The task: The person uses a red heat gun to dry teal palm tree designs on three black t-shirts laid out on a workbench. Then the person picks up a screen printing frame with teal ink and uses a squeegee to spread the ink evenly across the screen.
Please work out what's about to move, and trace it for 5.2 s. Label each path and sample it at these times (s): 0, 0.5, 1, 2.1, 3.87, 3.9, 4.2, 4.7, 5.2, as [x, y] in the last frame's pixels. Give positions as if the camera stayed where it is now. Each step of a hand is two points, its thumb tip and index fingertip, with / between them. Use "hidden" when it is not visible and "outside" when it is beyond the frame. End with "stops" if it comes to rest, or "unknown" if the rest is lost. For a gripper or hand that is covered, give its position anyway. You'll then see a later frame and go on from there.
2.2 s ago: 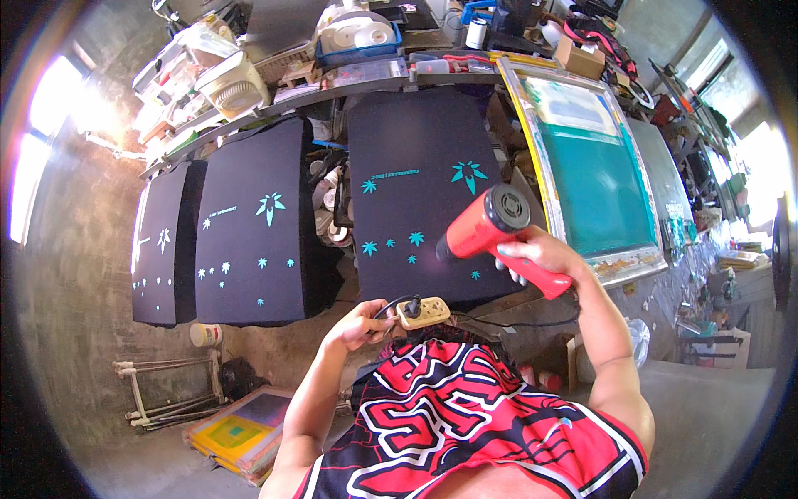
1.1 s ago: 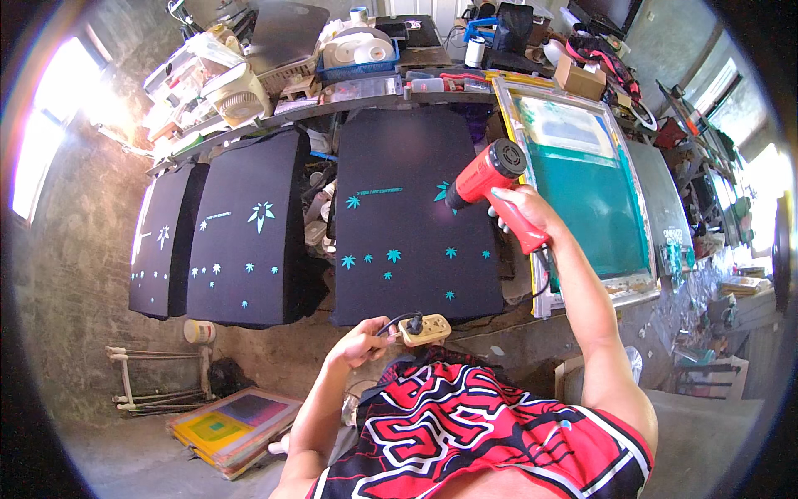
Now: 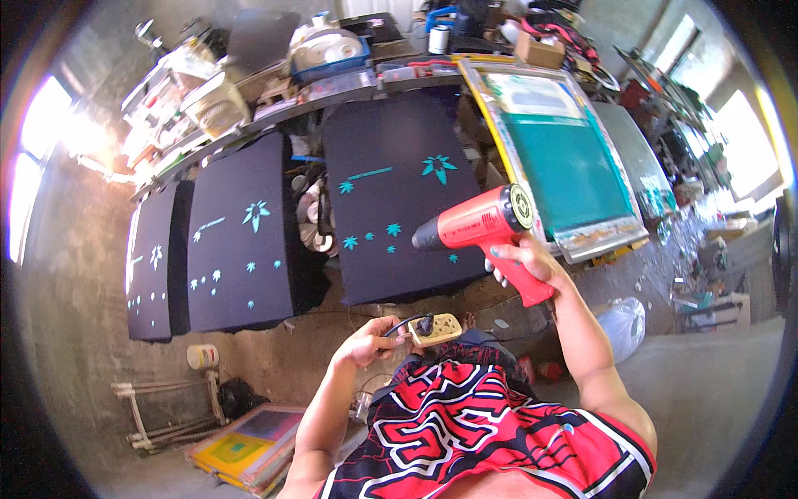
red heat gun: [486, 225] [623, 255] [681, 242] [688, 200] [653, 170] [657, 169] [663, 169] stops
beige power strip: [435, 329] [558, 313] [658, 264] [669, 235] [648, 170] stops
left hand: [405, 340]/[402, 336] [525, 318]/[524, 311] [639, 270]/[629, 279] [649, 236]/[652, 249] [631, 182]/[626, 185] [633, 185]/[627, 185] [641, 190]/[634, 187] [570, 203]/[564, 201] [523, 223]/[513, 228]
right hand: [495, 249]/[486, 240] [635, 280]/[614, 269] [689, 266]/[670, 254] [697, 219]/[680, 211] [656, 179]/[659, 171] [659, 178]/[662, 170] [655, 189]/[656, 180] [637, 198]/[637, 191] [637, 212]/[636, 210]

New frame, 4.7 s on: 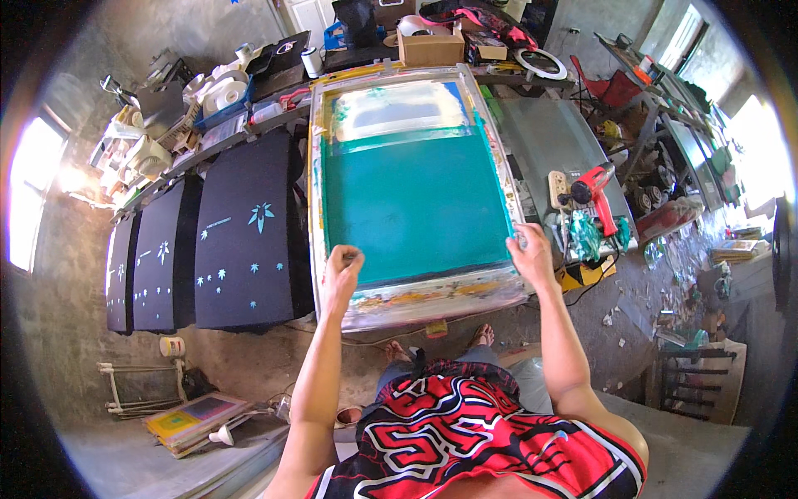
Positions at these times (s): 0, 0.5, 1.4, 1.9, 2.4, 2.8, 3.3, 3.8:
screen printing frame with teal ink: [411, 193] [417, 194] [389, 185] [267, 245] [206, 331] [187, 344] [157, 315] [146, 283]
ink-stained metal squeegee: [434, 297] [434, 297] [436, 300] [345, 332] [282, 380] [250, 377] [203, 350] [177, 337]
left hand: [361, 256]/[358, 253] [326, 272]/[321, 275] [297, 296]/[315, 307] [248, 376]/[263, 379] [236, 439]/[247, 437] [226, 439]/[234, 434] [183, 405]/[190, 403] [149, 364]/[154, 365]
right hand: [511, 241]/[518, 228] [540, 253]/[544, 249] [531, 214]/[522, 223] [409, 207]/[410, 220] [291, 260]/[295, 271] [243, 269]/[248, 277] [209, 255]/[212, 263] [200, 260]/[202, 268]

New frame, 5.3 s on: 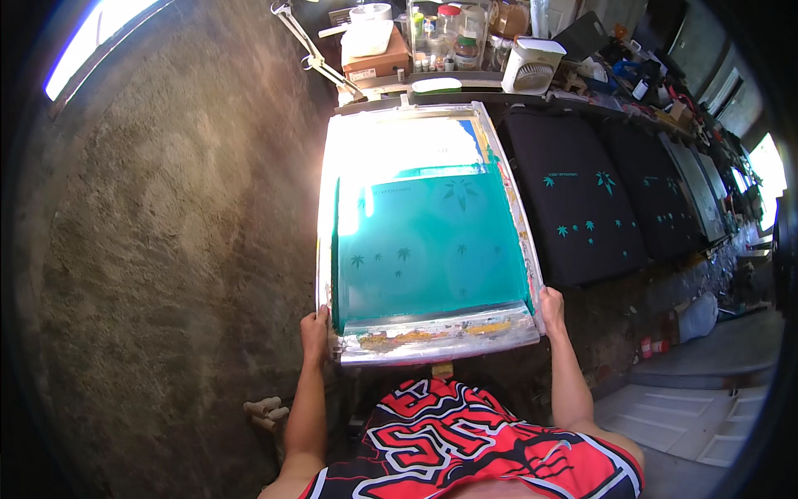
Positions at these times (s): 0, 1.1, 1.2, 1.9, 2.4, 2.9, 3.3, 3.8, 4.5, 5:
screen printing frame with teal ink: [424, 227] [430, 227] [430, 228] [446, 225] stops
ink-stained metal squeegee: [436, 336] [448, 334] [449, 332] [453, 326] [454, 328] [452, 301] [440, 215] [440, 183] [464, 268] [462, 239]
left hand: [322, 306]/[332, 316] [338, 304]/[340, 313] [338, 304]/[338, 311] [377, 352]/[383, 336] [375, 341]/[379, 334] [378, 317]/[382, 306] [370, 226]/[374, 222] [370, 193]/[371, 193] [383, 278]/[388, 272] [383, 248]/[389, 242]
right hand: [542, 287]/[539, 299] [544, 280]/[541, 289] [544, 279]/[543, 287] [527, 331]/[520, 316] [534, 321]/[530, 314] [527, 292]/[522, 281] [510, 213]/[503, 205] [509, 181]/[506, 179] [540, 262]/[533, 256] [536, 233]/[527, 226]

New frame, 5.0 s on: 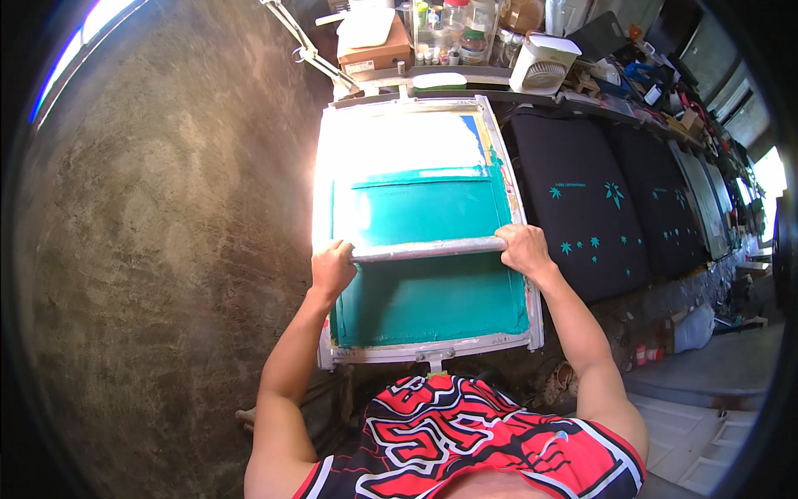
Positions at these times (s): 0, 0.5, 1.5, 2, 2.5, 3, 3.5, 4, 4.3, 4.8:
ink-stained metal squeegee: [428, 249] [417, 181] [430, 337] [428, 331] [416, 190] [416, 183] [433, 337] [435, 340] [424, 271] [417, 169]
left hand: [346, 256]/[351, 251] [342, 190]/[346, 186] [354, 351]/[359, 339] [353, 342]/[357, 331] [347, 199]/[352, 193] [346, 192]/[347, 191] [356, 345]/[360, 341] [356, 350]/[362, 342] [351, 279]/[353, 277] [345, 179]/[348, 177]
right hand: [510, 245]/[501, 236] [492, 181]/[486, 175] [508, 334]/[504, 321] [508, 321]/[505, 314] [488, 188]/[484, 185] [491, 183]/[488, 183] [509, 333]/[506, 322] [515, 333]/[511, 326] [503, 265]/[499, 259] [491, 170]/[486, 169]

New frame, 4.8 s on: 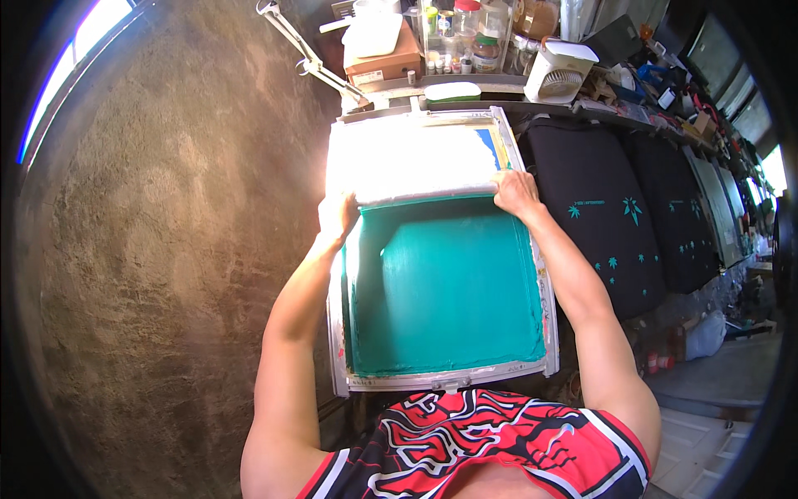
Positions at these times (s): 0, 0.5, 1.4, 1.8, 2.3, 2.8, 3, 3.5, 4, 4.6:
screen printing frame with teal ink: [436, 245] [436, 245] [436, 245] [437, 248] [439, 247] [445, 248] [448, 256] [449, 256] stops
ink-stained metal squeegee: [425, 190] [436, 273] [448, 370] [450, 365] [452, 365] [454, 372] [454, 375] [453, 376] [450, 375] [458, 380]
left hand: [351, 202]/[353, 200] [357, 279]/[360, 277] [366, 385]/[373, 373] [335, 347]/[335, 347] [334, 341]/[340, 347] [331, 341]/[341, 350] [336, 343]/[345, 351] [334, 344]/[342, 355] [333, 340]/[341, 352] [342, 342]/[344, 354]
right hand: [502, 188]/[498, 187] [516, 267]/[508, 261] [528, 369]/[523, 359] [558, 327]/[561, 313] [557, 316]/[556, 307] [563, 329]/[565, 316] [565, 332]/[567, 320] [568, 335]/[568, 324] [568, 337]/[565, 327] [573, 332]/[571, 325]

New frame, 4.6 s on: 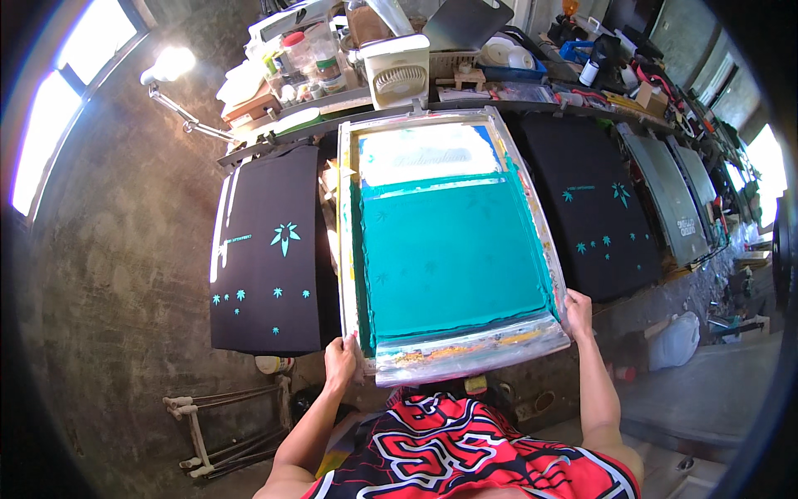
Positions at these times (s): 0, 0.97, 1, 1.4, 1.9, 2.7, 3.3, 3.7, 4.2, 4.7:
ink-stained metal squeegee: [471, 354] [464, 356] [466, 354] [459, 316] [437, 187] [458, 300] [471, 339] [473, 322] [437, 207] [437, 176]
left hand: [350, 335]/[352, 348] [381, 386]/[389, 364] [385, 387]/[392, 365] [380, 334]/[383, 323] [366, 200]/[370, 196] [380, 316]/[381, 312] [388, 355]/[389, 347] [397, 355]/[400, 341] [368, 227]/[370, 219] [366, 187]/[369, 184]
right hand: [566, 297]/[562, 291] [542, 355]/[534, 337] [543, 353]/[534, 336] [534, 305]/[528, 294] [506, 186]/[503, 185] [533, 286]/[527, 281] [550, 327]/[544, 319] [544, 296]/[540, 292] [505, 195]/[501, 194] [506, 174]/[502, 174]

